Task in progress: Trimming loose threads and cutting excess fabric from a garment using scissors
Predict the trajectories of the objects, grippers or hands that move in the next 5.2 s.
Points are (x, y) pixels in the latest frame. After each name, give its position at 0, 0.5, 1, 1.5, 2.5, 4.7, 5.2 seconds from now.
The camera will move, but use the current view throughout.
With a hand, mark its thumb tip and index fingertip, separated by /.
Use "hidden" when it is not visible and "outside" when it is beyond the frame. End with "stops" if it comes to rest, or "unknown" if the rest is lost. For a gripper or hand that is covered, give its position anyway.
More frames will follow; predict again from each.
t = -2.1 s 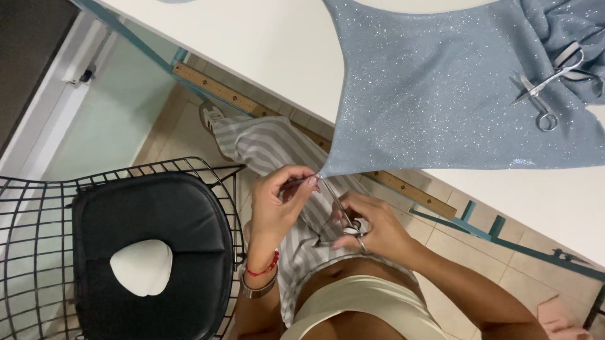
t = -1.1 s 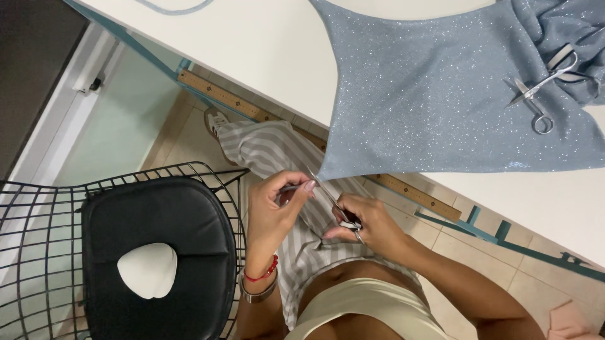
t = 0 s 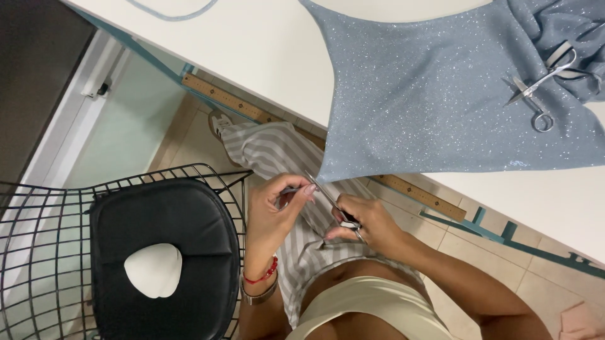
large metal scissors: (337, 207) (338, 207) (341, 209) (355, 212) (466, 173) hidden (358, 62)
glittery blue garment: (440, 94) (437, 97) (439, 95) (439, 95) (439, 95) (439, 95) (457, 108)
thin blue fabric strip: (293, 191) (294, 192) (289, 195) (313, 220) (341, 224) outside hidden
left hand: (316, 186)/(316, 190) (318, 188)/(316, 192) (306, 193)/(307, 193) (307, 222)/(317, 217) (284, 266)/(287, 265) (298, 25)/(327, 2) (294, 11)/(298, 7)
right hand: (326, 236)/(340, 222) (327, 237)/(341, 221) (327, 235)/(339, 222) (325, 224)/(330, 217) (413, 195)/(418, 195) outside (335, 72)/(324, 79)

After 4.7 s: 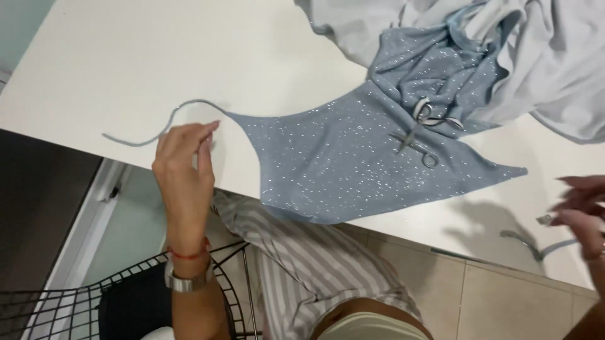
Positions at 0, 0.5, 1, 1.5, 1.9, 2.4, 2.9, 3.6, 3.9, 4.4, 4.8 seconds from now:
large metal scissors: hidden (251, 153) (219, 160) (216, 152) (218, 150) (222, 149) (224, 149) (230, 148) (229, 153) (236, 165) (362, 104)
left hand: (203, 139)/(217, 122) (218, 121)/(220, 117) (223, 113)/(222, 115) (222, 111)/(220, 122) (221, 112)/(222, 122) (224, 112)/(227, 120) (226, 111)/(228, 119) (228, 115)/(230, 122) (225, 114)/(228, 120) (226, 109)/(227, 117) (239, 112)/(230, 125)
right hand: (560, 210)/(565, 182) (231, 166)/(235, 168) (189, 161)/(201, 177) (180, 158)/(204, 168) (183, 155)/(206, 167) (189, 156)/(211, 170) (189, 159)/(210, 171) (206, 144)/(214, 165) (204, 154)/(214, 168) (213, 173)/(220, 194) unknown

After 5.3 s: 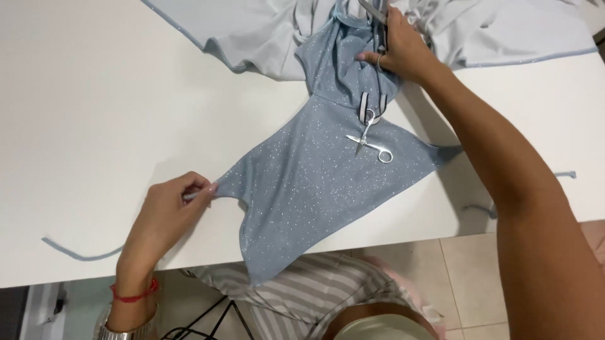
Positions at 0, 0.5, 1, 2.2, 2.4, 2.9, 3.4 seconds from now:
large metal scissors: (381, 24) (379, 19) (442, 164) (271, 252) (272, 253) (260, 255) (241, 300)
glittery blue garment: (326, 165) (348, 161) (352, 168) (377, 172) (375, 174) (368, 166) (342, 172)
left hand: (216, 188)/(218, 201) (256, 199)/(256, 210) (233, 188)/(237, 218) (260, 201)/(257, 206) (256, 204)/(253, 213) (243, 206)/(241, 215) (183, 198)/(182, 213)
right hand: (356, 61)/(384, 12) (366, 60)/(378, 22) (425, 191)/(434, 140) (255, 281)/(259, 273) (253, 273)/(260, 275) (236, 297)/(260, 274) outside/(228, 314)

